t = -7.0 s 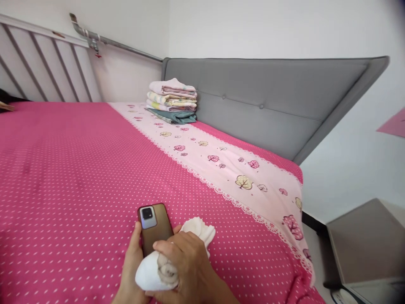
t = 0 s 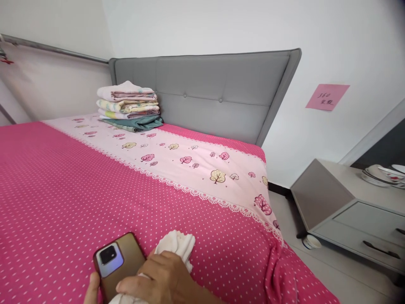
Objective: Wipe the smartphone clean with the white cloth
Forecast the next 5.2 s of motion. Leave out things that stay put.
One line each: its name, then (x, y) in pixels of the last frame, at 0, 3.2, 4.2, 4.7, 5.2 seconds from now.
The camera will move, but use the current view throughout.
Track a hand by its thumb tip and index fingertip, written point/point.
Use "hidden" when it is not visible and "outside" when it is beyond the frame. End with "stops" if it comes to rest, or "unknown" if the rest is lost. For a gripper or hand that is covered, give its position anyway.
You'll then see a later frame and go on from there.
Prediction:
dark smartphone: hidden (123, 281) (127, 285) (128, 286) (130, 287)
white cloth: (157, 270) (141, 258) (152, 284) (130, 274) (130, 236)
right hand: outside/(120, 289) outside/(110, 259) outside/(102, 293) outside/(71, 294) (96, 253)/(92, 232)

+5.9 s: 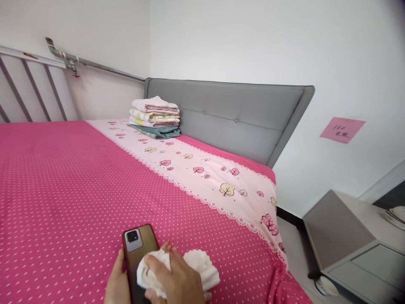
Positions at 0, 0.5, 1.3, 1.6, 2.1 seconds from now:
white cloth: (177, 274) (143, 268) (155, 233) (164, 255) (158, 270)
right hand: (141, 294)/(143, 259) outside/(108, 259) (137, 238)/(137, 218) (145, 268)/(144, 239) (125, 295)/(127, 256)

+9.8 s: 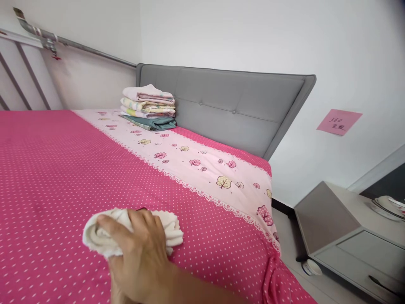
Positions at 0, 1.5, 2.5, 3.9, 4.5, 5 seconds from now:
white cloth: (132, 231) (162, 235) stops
right hand: (109, 250)/(101, 214) (146, 234)/(146, 211) stops

